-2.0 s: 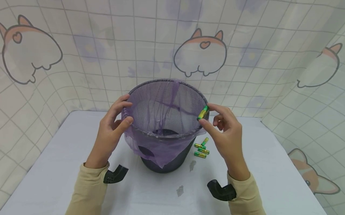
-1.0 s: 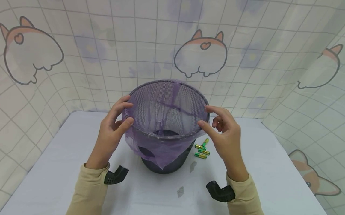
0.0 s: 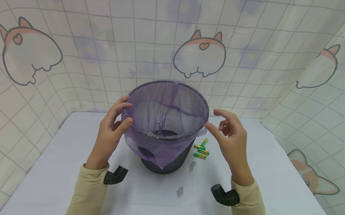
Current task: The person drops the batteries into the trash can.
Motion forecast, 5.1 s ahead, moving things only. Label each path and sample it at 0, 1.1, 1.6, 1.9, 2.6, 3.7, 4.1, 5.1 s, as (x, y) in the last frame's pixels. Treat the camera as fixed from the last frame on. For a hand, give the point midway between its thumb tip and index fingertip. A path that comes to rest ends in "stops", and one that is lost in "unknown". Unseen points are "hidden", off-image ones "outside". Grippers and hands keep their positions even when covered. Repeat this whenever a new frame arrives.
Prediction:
right hand: (209, 118) (214, 123) (215, 124) (213, 125) (211, 126) (209, 127) stops

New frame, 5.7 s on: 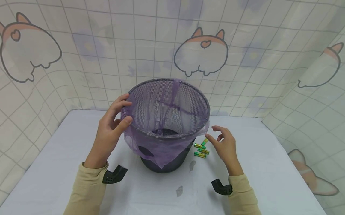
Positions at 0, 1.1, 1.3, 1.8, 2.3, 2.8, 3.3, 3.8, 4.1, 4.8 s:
right hand: (208, 130) (206, 134) (206, 134) (205, 136) stops

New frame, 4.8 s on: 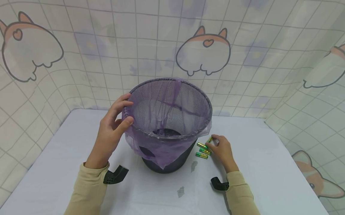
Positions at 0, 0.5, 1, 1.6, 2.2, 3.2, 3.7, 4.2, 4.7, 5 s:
green and yellow battery: (210, 140) (210, 140) (210, 140) (210, 139) (211, 136) (213, 130) (214, 128) (216, 126) (218, 125) (219, 124)
right hand: (208, 138) (207, 139) (208, 138) (208, 137) (209, 134) (211, 130) (213, 127) (214, 126) (216, 125) (217, 124)

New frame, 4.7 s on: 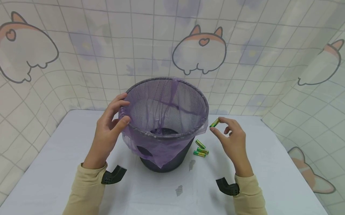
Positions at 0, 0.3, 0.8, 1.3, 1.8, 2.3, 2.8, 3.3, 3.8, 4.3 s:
green and yellow battery: (215, 123) (216, 122) (218, 121) (219, 118) (218, 115) (216, 113) (208, 111) (200, 112) hidden hidden
right hand: (213, 124) (214, 123) (216, 122) (217, 119) (217, 116) (214, 114) (207, 112) (200, 113) (200, 113) (205, 115)

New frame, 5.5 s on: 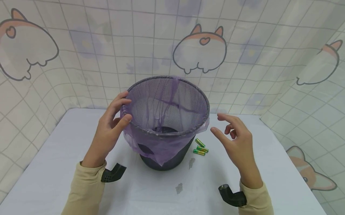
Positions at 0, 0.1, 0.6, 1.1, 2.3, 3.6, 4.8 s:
right hand: (213, 122) (213, 123) (214, 127) (213, 128) (210, 131) (202, 139) (200, 140)

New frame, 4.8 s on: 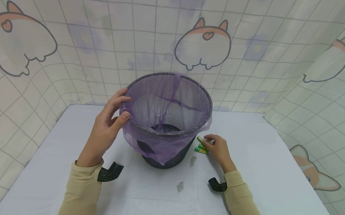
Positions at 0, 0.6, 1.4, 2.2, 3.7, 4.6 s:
green and yellow battery: (202, 141) (204, 140) (206, 138) (210, 133) (228, 122) (228, 113)
right hand: (202, 138) (205, 139) (207, 138) (211, 134) (229, 124) (228, 117)

